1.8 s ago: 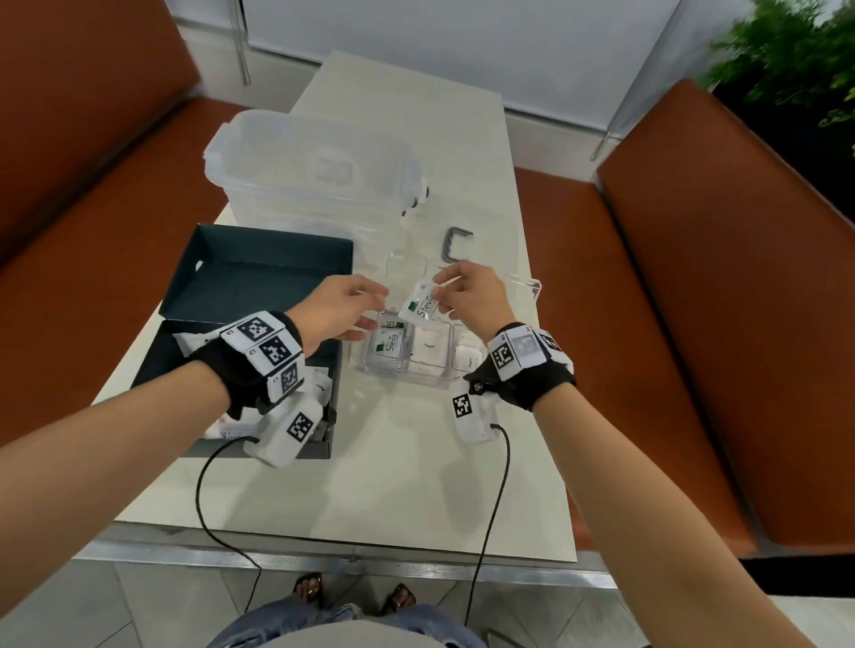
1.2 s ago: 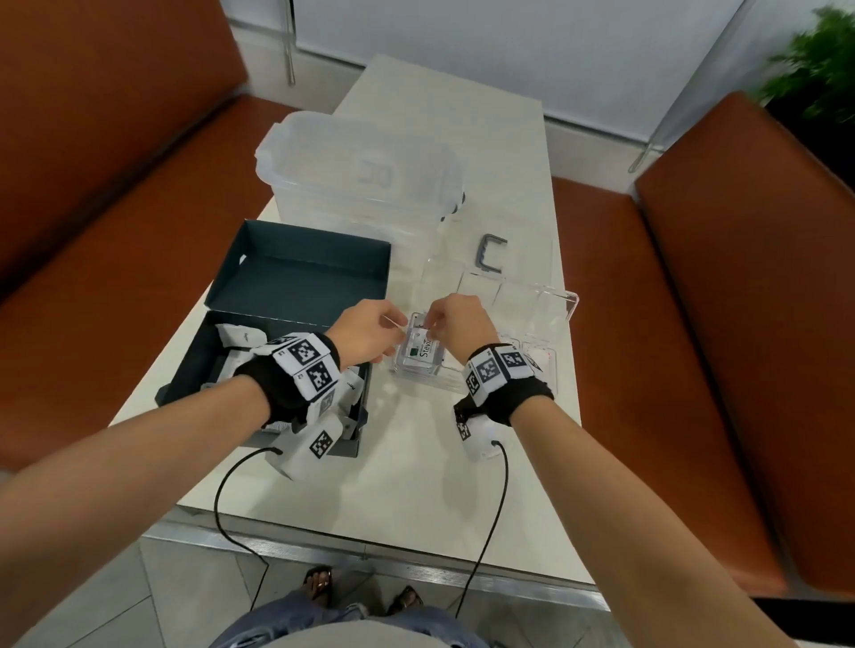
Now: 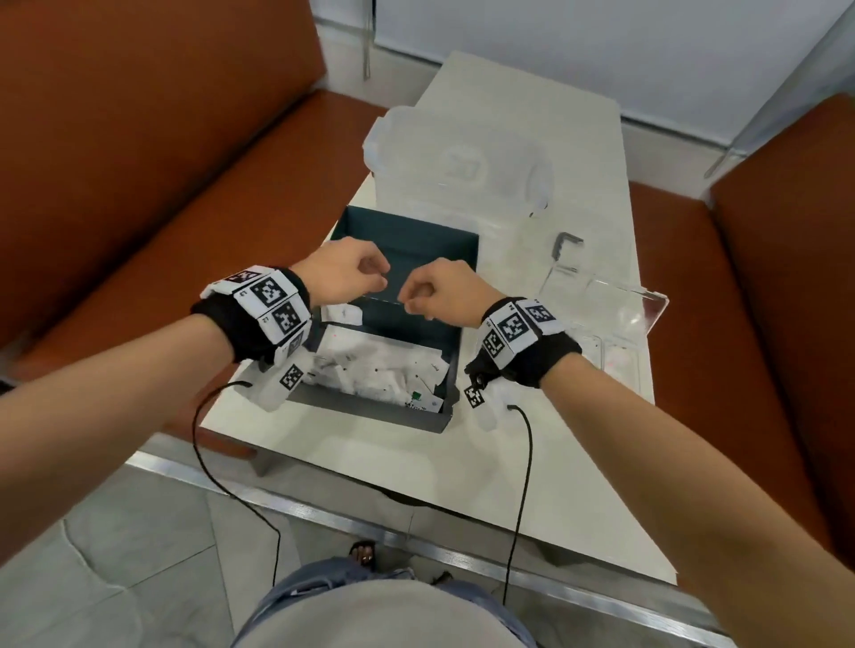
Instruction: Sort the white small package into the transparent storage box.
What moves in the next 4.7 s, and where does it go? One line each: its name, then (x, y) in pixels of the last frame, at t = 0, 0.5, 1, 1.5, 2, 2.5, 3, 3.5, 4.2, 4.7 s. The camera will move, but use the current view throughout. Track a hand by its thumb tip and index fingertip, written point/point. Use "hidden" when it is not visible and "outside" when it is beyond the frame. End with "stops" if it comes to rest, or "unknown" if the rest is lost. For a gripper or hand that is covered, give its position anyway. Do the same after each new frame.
bunch of white sachets: hidden hidden hidden (372, 307) (418, 251) (424, 269) (475, 282) (523, 295) (526, 309) (527, 310)
small white sachet with dark mark: hidden hidden hidden hidden hidden hidden hidden (584, 287) (590, 360) (582, 359)
left hand: (389, 280)/(390, 268) (299, 333)/(316, 300) (302, 333)/(318, 308) (302, 334)/(321, 313) (380, 210)/(401, 248) (436, 246)/(445, 260) (487, 262)/(496, 268) (542, 277)/(547, 280) (545, 292)/(547, 294) (547, 294)/(548, 295)
right hand: (409, 304)/(404, 302) (357, 391)/(337, 360) (331, 375)/(340, 368) (363, 325)/(382, 325) (416, 238)/(415, 232) (422, 259)/(418, 265) (518, 268)/(510, 272) (594, 288)/(590, 285) (593, 351)/(584, 351) (595, 362)/(583, 364)

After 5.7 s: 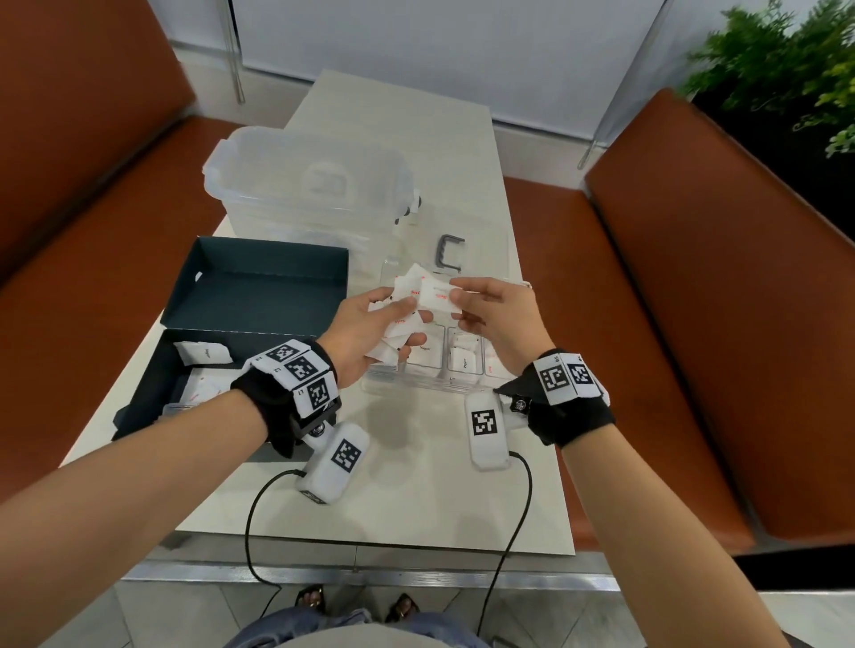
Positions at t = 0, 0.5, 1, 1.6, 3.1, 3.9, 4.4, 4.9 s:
bunch of white sachets: (402, 314) (400, 328) (398, 325) (390, 325) (400, 324) (418, 321) stops
small white sachet with red mark: (440, 295) (432, 300) (432, 304) (441, 314) (436, 323) (499, 359) (494, 359) (493, 362)
left hand: (415, 300)/(416, 298) (416, 291)/(428, 305) (417, 299)/(421, 299) (415, 320)/(411, 306) (426, 320)/(420, 311) (442, 317)/(435, 309) stops
right hand: (454, 295)/(453, 287) (443, 301)/(446, 296) (443, 296)/(440, 291) (452, 304)/(446, 293) (443, 304)/(442, 309) (507, 341)/(498, 346) (508, 354)/(489, 359) (511, 358)/(482, 352)

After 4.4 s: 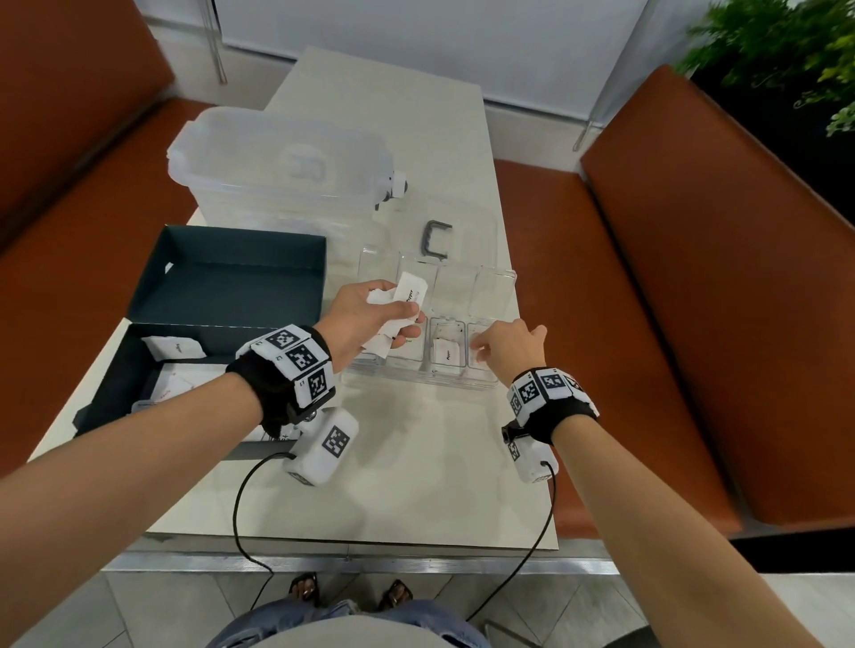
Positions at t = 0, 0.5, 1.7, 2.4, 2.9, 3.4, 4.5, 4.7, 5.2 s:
bunch of white sachets: (393, 314) (392, 318) (383, 333) (387, 330) (396, 332) (406, 335) (406, 327) (397, 331) (396, 332)
small white sachet with dark mark: (412, 290) (411, 294) (448, 348) stops
small white sachet with red mark: hidden hidden hidden hidden (436, 317) (485, 352) stops
left hand: (420, 309)/(410, 299) (419, 310)/(411, 301) (398, 306)/(408, 311) (393, 313)/(412, 308) (409, 305)/(425, 307) (420, 311)/(432, 309) (428, 305)/(431, 306) (405, 305)/(420, 308) (404, 311)/(419, 290)
right hand: (493, 345)/(474, 350) (495, 349)/(467, 344) (451, 335)/(446, 335) (450, 331)/(454, 331) (451, 311)/(454, 310) (502, 334)/(496, 335) (419, 311)/(426, 285) (432, 313)/(438, 301) (418, 316)/(412, 310)

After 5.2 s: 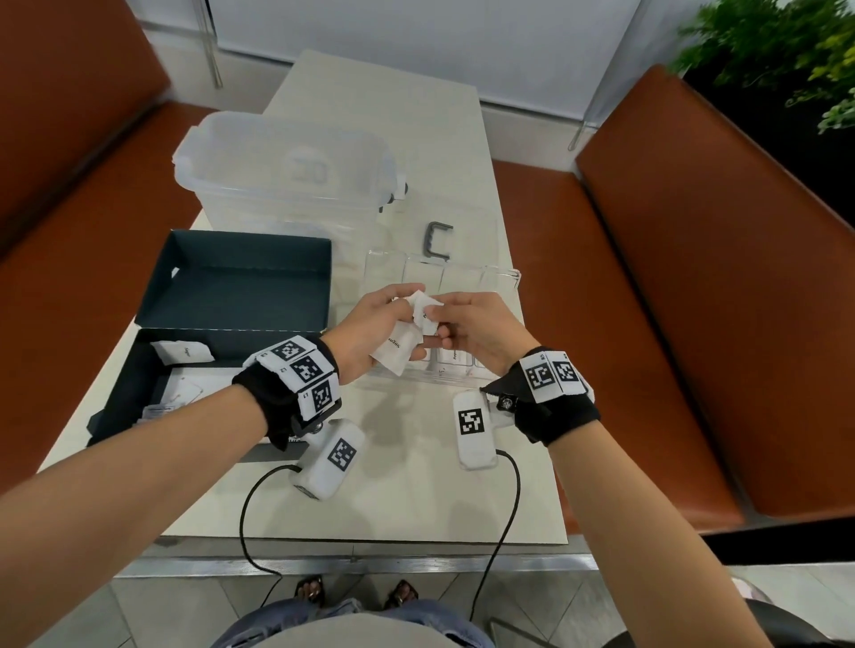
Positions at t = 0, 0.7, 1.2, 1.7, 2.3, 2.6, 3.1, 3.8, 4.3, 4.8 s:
bunch of white sachets: (405, 333) (396, 328) (398, 322) (383, 323) (390, 327) (423, 316) (404, 325) (399, 328) (397, 329) (412, 322)
small white sachet with dark mark: hidden (465, 296) (443, 302) (455, 345) stops
small white sachet with red mark: hidden (437, 308) (426, 302) (416, 297) (431, 305) (455, 325) (485, 350) (485, 352) (483, 352) hidden
left hand: (413, 312)/(427, 290) (429, 311)/(427, 311) (436, 304)/(431, 300) (415, 301)/(406, 297) (424, 311)/(421, 305) (457, 309)/(456, 305) (436, 310)/(436, 306) (423, 297)/(432, 304) (419, 296)/(430, 304) (413, 267)/(434, 298)
right hand: (427, 316)/(420, 311) (474, 292)/(469, 287) (450, 293)/(446, 282) (469, 326)/(463, 327) (464, 284)/(463, 290) (491, 297)/(491, 298) (498, 330)/(491, 336) (498, 331)/(494, 324) (497, 331)/(492, 335) (427, 312)/(436, 290)

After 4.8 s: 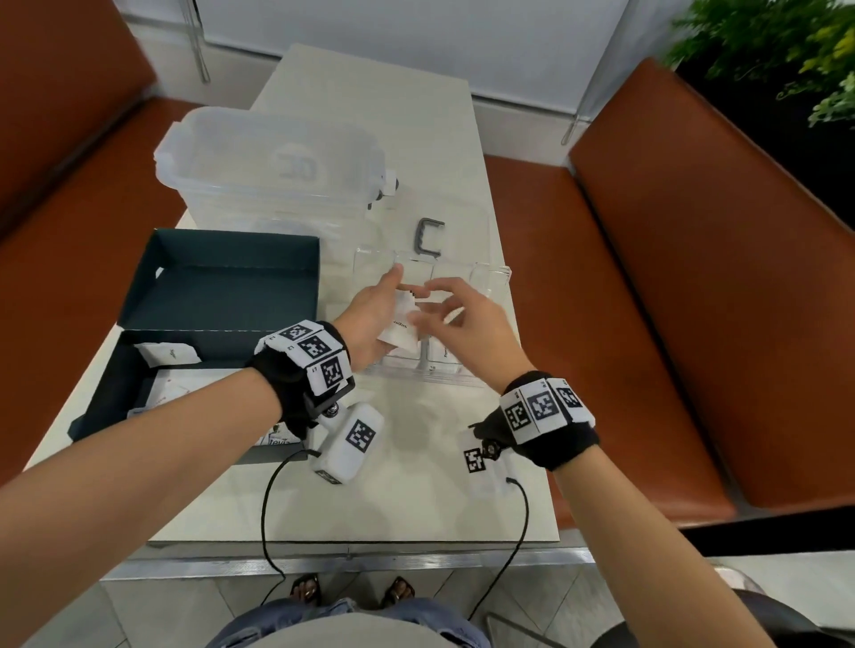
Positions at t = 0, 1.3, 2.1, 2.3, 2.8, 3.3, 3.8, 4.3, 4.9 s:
bunch of white sachets: (401, 321) (334, 286) (355, 301) (372, 300) (392, 295) (414, 312) (424, 319) hidden hidden
small white sachet with dark mark: hidden hidden hidden hidden (434, 289) (433, 312) (428, 317) (457, 299) (445, 346)
left hand: (401, 265)/(422, 296) (359, 290)/(362, 294) (353, 269)/(385, 282) (371, 283)/(395, 279) (404, 290)/(415, 286) (434, 324)/(444, 308) (443, 335)/(454, 338) (429, 305)/(436, 297) (407, 318)/(418, 316)
right hand: (414, 311)/(424, 288) (417, 326)/(418, 326) (407, 327)/(407, 326) (392, 281)/(398, 279) (450, 283)/(444, 276) (438, 302)/(440, 297) (432, 311)/(428, 301) (470, 293)/(465, 293) (448, 334)/(445, 334)

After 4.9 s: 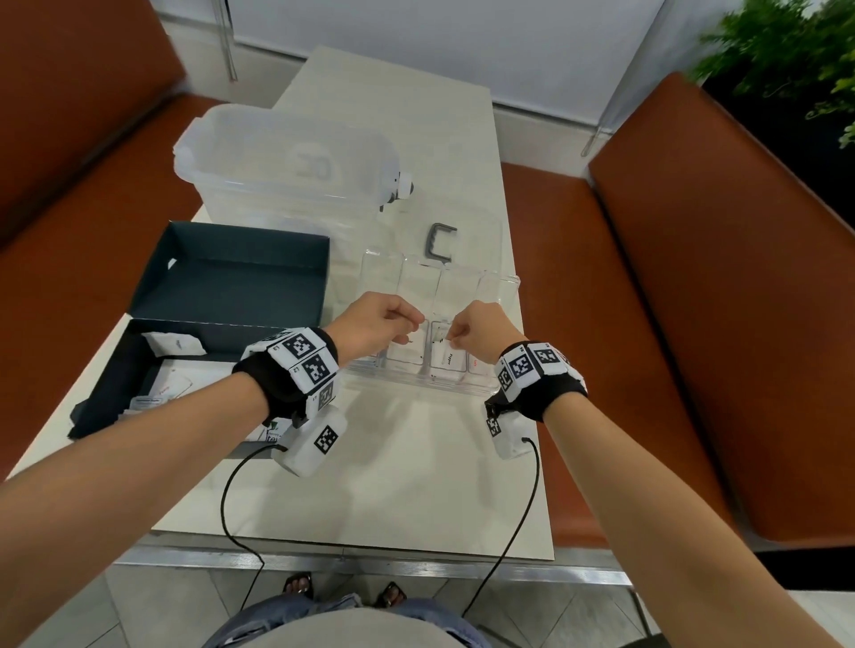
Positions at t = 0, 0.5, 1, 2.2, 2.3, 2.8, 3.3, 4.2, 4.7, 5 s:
bunch of printed white sachets: hidden hidden hidden hidden hidden hidden hidden (228, 272) (349, 280) (393, 289)
white sachet with green print: hidden hidden hidden hidden hidden hidden hidden hidden (384, 251) (430, 273)
left hand: (411, 322)/(423, 321) (396, 319)/(410, 317) (306, 286)/(323, 283) (120, 367)/(118, 359) (120, 366)/(118, 360) (122, 365)/(116, 359) (122, 364)/(113, 359) (203, 211)/(280, 254) (367, 269)/(386, 267) (409, 250)/(424, 272)
right hand: (453, 341)/(449, 341) (462, 342)/(453, 348) (379, 263)/(371, 265) (167, 365)/(169, 349) (174, 365)/(181, 360) (140, 429)/(155, 394) (152, 425)/(147, 414) (233, 254)/(224, 253) (396, 255)/(399, 246) (450, 287)/(444, 272)

